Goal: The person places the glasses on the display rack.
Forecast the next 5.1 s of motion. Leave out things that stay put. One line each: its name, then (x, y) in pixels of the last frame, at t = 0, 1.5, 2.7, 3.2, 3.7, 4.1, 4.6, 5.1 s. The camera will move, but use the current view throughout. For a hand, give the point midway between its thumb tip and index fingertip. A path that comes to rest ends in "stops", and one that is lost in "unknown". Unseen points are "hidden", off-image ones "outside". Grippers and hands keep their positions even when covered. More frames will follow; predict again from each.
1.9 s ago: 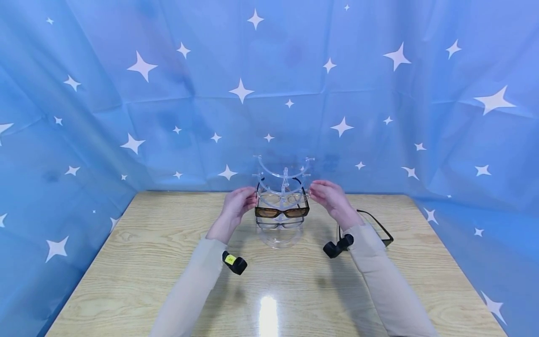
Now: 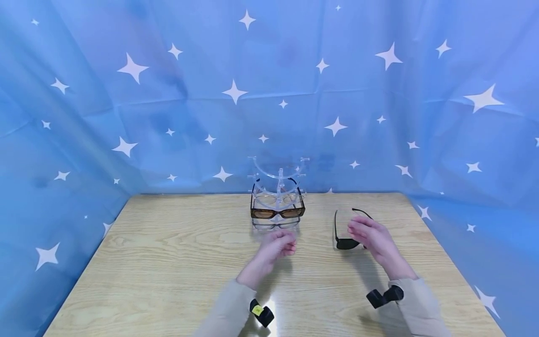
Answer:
black sunglasses: (355, 242) (355, 242) (361, 241) (362, 247) (360, 256) (352, 264) (337, 263) (323, 261)
left hand: (303, 238) (342, 237) (343, 237) (342, 240) (339, 246) (333, 252) (319, 253) (304, 252)
right hand: (358, 222) (395, 228) (394, 232) (397, 239) (397, 247) (394, 254) (384, 251) (372, 247)

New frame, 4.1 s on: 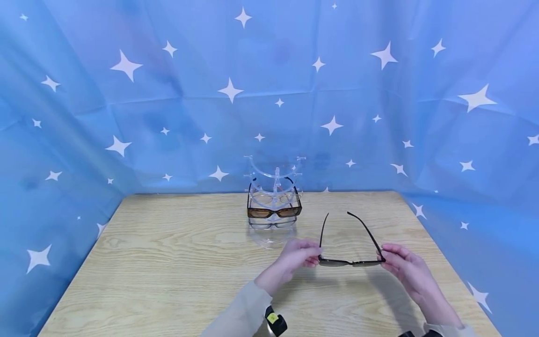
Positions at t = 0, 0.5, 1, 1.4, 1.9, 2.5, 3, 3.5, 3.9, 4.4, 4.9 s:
black sunglasses: (350, 263) (339, 262) (328, 261) (320, 255) (306, 240) (287, 210) (282, 193) (279, 182) stops
left hand: (330, 251) (316, 252) (301, 251) (295, 246) (277, 231) (259, 205) (256, 184) (253, 173) stops
right hand: (390, 252) (380, 249) (369, 245) (364, 239) (350, 224) (329, 195) (320, 177) (316, 166) stops

